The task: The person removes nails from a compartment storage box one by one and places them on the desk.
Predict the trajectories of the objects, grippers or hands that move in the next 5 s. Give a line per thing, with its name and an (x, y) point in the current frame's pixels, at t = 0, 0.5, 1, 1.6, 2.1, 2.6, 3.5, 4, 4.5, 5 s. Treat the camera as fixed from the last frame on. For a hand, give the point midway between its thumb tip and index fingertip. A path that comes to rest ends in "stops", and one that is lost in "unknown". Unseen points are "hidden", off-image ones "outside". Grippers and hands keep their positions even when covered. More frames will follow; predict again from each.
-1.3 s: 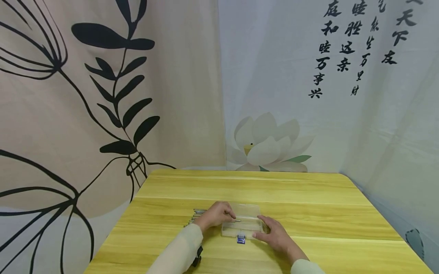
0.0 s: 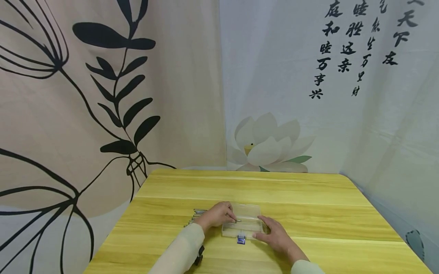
thin metal nail: (236, 221) (236, 222) (238, 222) hidden hidden hidden (237, 223) (237, 213) (232, 208) (222, 202)
left hand: (231, 222) (232, 221) (232, 222) (232, 223) (233, 223) (233, 223) (233, 222) (233, 213) (227, 208) (217, 204)

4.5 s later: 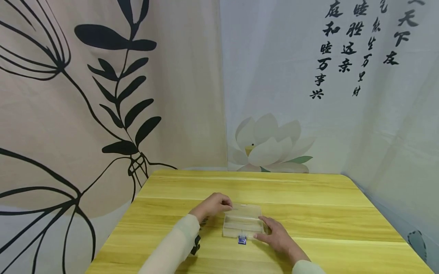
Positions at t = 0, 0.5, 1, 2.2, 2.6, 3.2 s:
thin metal nail: (233, 208) (223, 202) (209, 202) (202, 209) stops
left hand: (228, 209) (218, 204) (205, 202) (199, 205) stops

